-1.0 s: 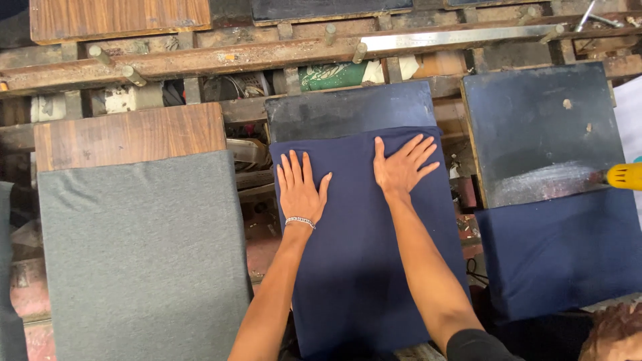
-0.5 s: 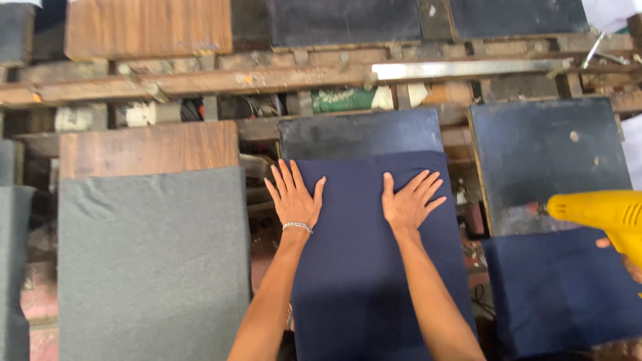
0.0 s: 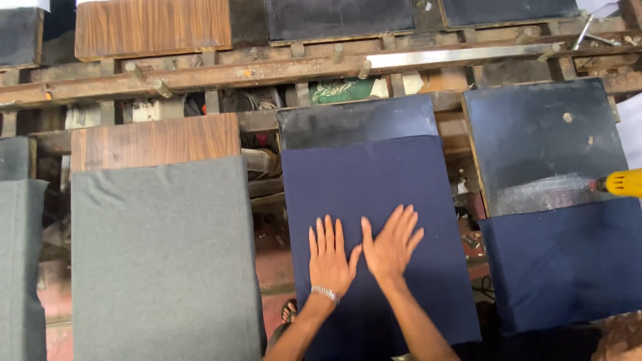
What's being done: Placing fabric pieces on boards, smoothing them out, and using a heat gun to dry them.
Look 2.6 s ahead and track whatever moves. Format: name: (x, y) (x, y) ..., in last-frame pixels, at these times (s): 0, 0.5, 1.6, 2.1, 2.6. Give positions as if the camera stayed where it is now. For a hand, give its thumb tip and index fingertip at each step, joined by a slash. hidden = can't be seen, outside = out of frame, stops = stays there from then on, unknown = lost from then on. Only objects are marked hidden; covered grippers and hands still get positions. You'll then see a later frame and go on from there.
yellow heat gun: (625, 183) (625, 183) (373, 248) outside outside
left hand: (360, 246)/(338, 221) (356, 356)/(341, 322) (371, 275)/(367, 242) outside unknown
right hand: (365, 221)/(403, 209) (313, 252)/(345, 224) (402, 324)/(419, 280) outside outside

